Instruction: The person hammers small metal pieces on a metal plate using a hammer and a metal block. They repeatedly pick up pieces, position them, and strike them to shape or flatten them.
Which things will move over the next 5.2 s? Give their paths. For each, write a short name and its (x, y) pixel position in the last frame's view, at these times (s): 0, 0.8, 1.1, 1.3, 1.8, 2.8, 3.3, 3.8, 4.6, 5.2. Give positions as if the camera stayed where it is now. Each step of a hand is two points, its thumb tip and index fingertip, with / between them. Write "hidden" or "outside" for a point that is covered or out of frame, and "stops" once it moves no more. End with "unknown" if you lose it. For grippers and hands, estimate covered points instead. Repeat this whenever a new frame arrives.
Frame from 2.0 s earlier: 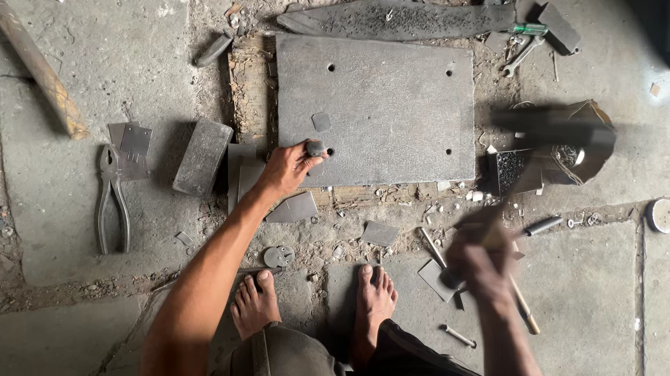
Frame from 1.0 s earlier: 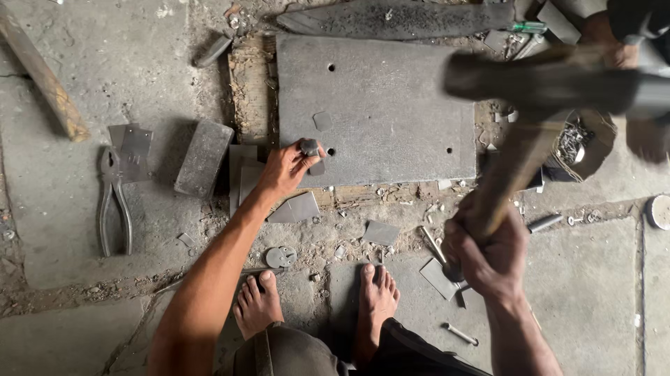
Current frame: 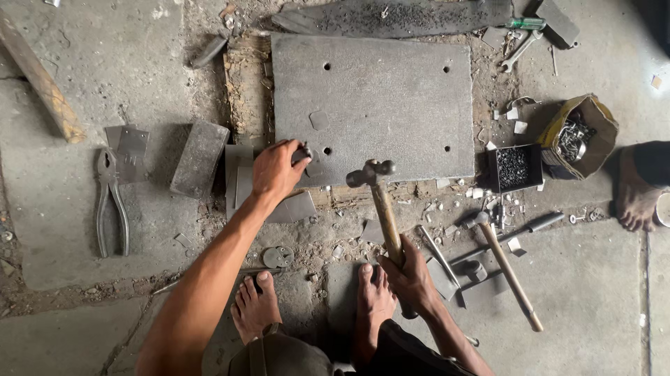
large ball-peen hammer with wooden handle: (386, 221) (338, 192) (397, 191) (407, 193) (407, 193) (397, 194) (437, 206) (367, 200) (414, 231) (628, 239)
short steel punch: (301, 154) (303, 187) (259, 163) (248, 170) (238, 161) (301, 141) (313, 151) (316, 153) (296, 142) (309, 156)
left hand: (305, 159)/(298, 147) (296, 183)/(303, 175) (276, 169)/(273, 163) (249, 170)/(246, 157) (241, 164)/(243, 148) (309, 150)/(310, 139) (313, 156)/(314, 146) (316, 163)/(321, 150) (305, 150)/(309, 146) (312, 159)/(314, 148)
right hand: (381, 258)/(391, 256) (347, 218)/(353, 215) (399, 195)/(403, 192) (324, 184)/(336, 175) (321, 163)/(323, 165) (389, 213)/(387, 210) (418, 248)/(423, 233) (385, 240)/(388, 221) (399, 263)/(406, 254) (368, 268)/(381, 264)

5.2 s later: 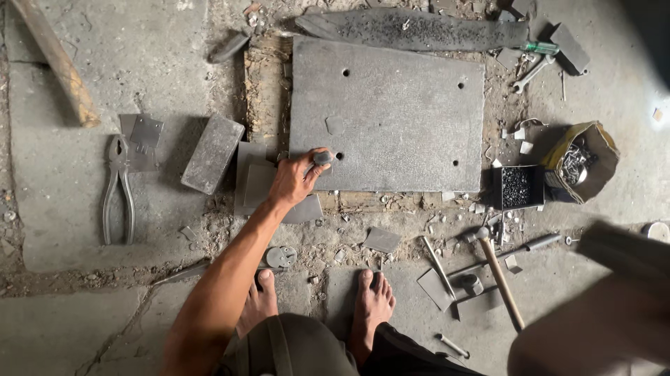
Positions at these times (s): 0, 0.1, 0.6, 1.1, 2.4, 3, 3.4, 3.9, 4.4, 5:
large ball-peen hammer with wooden handle: (623, 266) (545, 247) (383, 254) (372, 194) (358, 207) (376, 214) (389, 219) (391, 221) (395, 225) (406, 228)
short steel punch: (322, 159) (324, 163) (316, 142) (324, 153) (309, 190) (308, 175) (312, 179) (304, 176) (281, 131) (313, 138)
left hand: (325, 162)/(327, 151) (325, 166)/(325, 156) (322, 151)/(326, 144) (326, 160)/(325, 153) (299, 189)/(310, 177) (291, 165)/(324, 151) (302, 171)/(308, 165) (304, 183)/(306, 159) (288, 138)/(290, 126) (320, 150)/(320, 143)
right hand: (368, 275)/(379, 271) (366, 276)/(377, 269) (381, 286)/(388, 267) (383, 238)/(393, 216) (368, 239)/(375, 234) (378, 247)/(384, 243) (386, 253)/(395, 248) (386, 253)/(394, 249) (385, 255)/(393, 247) (393, 265)/(401, 256)

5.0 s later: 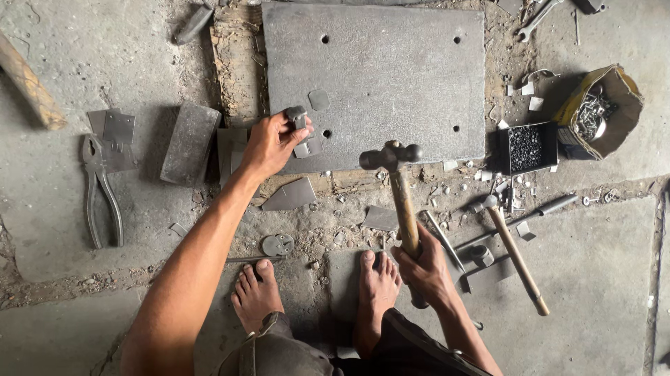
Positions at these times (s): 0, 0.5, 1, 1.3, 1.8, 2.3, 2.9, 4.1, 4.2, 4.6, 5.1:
large ball-peen hammer with wooden handle: (404, 211) (419, 202) (366, 188) (389, 226) (410, 227) (541, 222) (389, 248) (420, 224) (420, 224) (420, 224) (388, 225)
short steel punch: (297, 118) (303, 119) (315, 139) (289, 123) (293, 130) (306, 136) (270, 128) (253, 174) (247, 166) (282, 160) (260, 128)
small rectangular sheet-metal piece: (307, 147) (307, 147) (307, 147) (307, 147) (307, 147) (307, 147) (307, 147) (281, 160) (271, 158) (295, 150) (301, 151)
short cylindrical steel die: (482, 256) (482, 256) (482, 256) (482, 256) (482, 256) (482, 256) (482, 256) (479, 250) (463, 225) (324, 155) hidden
left hand: (305, 130)/(306, 122) (308, 130)/(309, 118) (311, 143)/(318, 128) (303, 132)/(307, 128) (305, 139)/(306, 133) (309, 145)/(304, 133) (289, 132)/(289, 130) (268, 177)/(258, 165) (267, 169)/(256, 155) (290, 165)/(285, 139) (264, 137)/(264, 118)
right hand: (393, 249)/(401, 239) (412, 249)/(417, 239) (403, 223)/(402, 224) (382, 257)/(386, 246) (397, 260)/(404, 251) (470, 255)/(468, 245) (377, 267)/(383, 257) (470, 252)/(479, 236) (447, 224)/(457, 214) (318, 168)/(322, 139) (383, 243)/(395, 221)

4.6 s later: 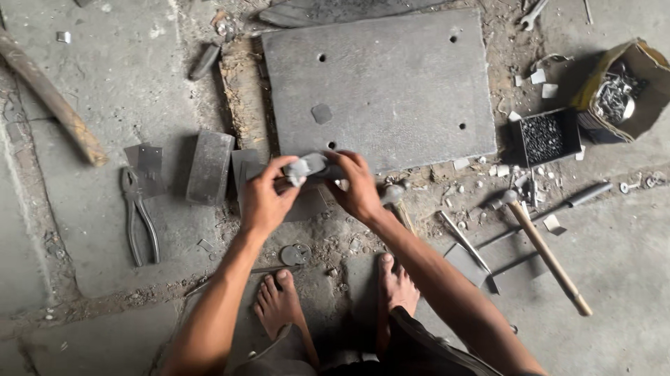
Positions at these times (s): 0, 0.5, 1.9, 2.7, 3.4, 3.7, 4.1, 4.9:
large ball-peen hammer with wooden handle: (403, 217) (399, 233) (415, 261) (407, 251) (369, 205) (343, 184) (346, 182) (343, 187)
short steel punch: (288, 180) (263, 153) (308, 250) stops
small rectangular sheet-metal piece: (300, 169) (307, 169) (315, 171) (300, 159) (301, 159) (305, 161) (307, 159) hidden
short cylindrical steel die: (331, 170) hidden hidden (306, 227) stops
left hand: (300, 182)/(292, 159) (272, 160)/(271, 142) (301, 186)/(305, 170) (286, 162)/(286, 152) (296, 162)/(288, 160) (299, 162)/(289, 162) (301, 165)/(292, 166) (299, 164)/(288, 161)
right hand: (326, 182)/(328, 156) (399, 250)/(410, 228) (417, 245)/(417, 229) (380, 224)/(375, 218) (371, 229)/(383, 197) (348, 199)/(353, 169) (348, 200)/(355, 168) (351, 207)/(354, 177)

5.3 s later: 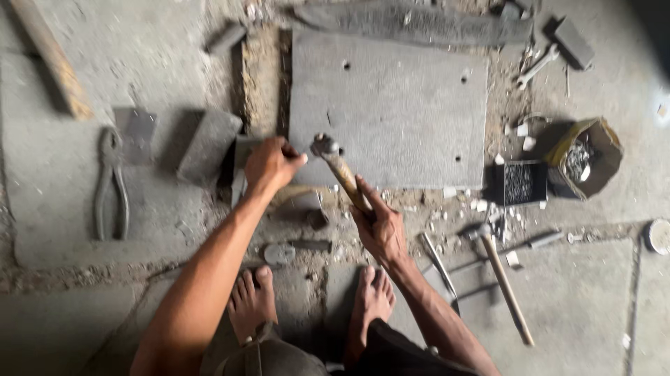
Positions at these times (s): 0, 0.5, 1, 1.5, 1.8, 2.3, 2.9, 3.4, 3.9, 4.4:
large ball-peen hammer with wooden handle: (350, 187) (355, 175) (371, 186) (345, 183) (344, 188) (342, 191) (400, 242) (411, 265) (412, 270) (412, 286)
small rectangular sheet-metal piece: hidden (311, 151) (319, 157) (307, 158) (308, 158) (304, 156) (304, 161) (305, 165) (311, 177) (267, 233)
left hand: (302, 155)/(288, 150) (305, 158)/(292, 143) (307, 161)/(303, 157) (295, 158)/(286, 151) (299, 160)/(289, 154) (295, 159)/(287, 151) (310, 169)/(304, 155) (309, 172)/(304, 160) (310, 185)/(308, 169) (269, 237)/(262, 227)
right hand: (351, 203)/(358, 172) (356, 194)/(365, 166) (370, 214)/(385, 183) (349, 204)/(356, 176) (351, 212)/(358, 183) (350, 215)/(357, 186) (395, 253)/(407, 226) (407, 270)/(415, 251) (406, 274)/(417, 256) (341, 201)/(332, 186)

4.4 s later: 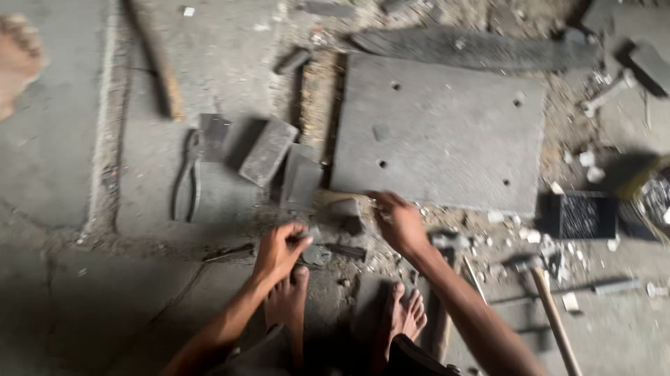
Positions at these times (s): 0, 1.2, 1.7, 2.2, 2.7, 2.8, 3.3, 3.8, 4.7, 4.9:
large ball-peen hammer with wooden handle: (444, 298) (444, 298) (444, 298) (444, 294) (458, 296) (468, 295) (482, 265) (497, 208) (482, 198) (491, 201)
small rectangular sheet-metal piece: (308, 236) (234, 223) (415, 172) (410, 161) stops
rectangular steel block: (268, 151) (415, 186) (425, 179) stops
left hand: (309, 239)/(304, 230) (230, 228)/(228, 212) (407, 172)/(412, 163) (414, 175)/(415, 155) (417, 175)/(415, 156) (416, 174)/(415, 156) (420, 172)/(416, 156) (420, 172)/(416, 156) (416, 173)/(410, 160) (414, 175)/(408, 163)
right hand: (378, 215)/(371, 199) (399, 186)/(436, 176) (447, 234)/(457, 226) (435, 301)/(454, 287) (443, 300)/(455, 283) (450, 295)/(457, 284) (462, 265)/(473, 252) (472, 221)/(491, 202) (460, 217)/(483, 193) (466, 211)/(490, 188)

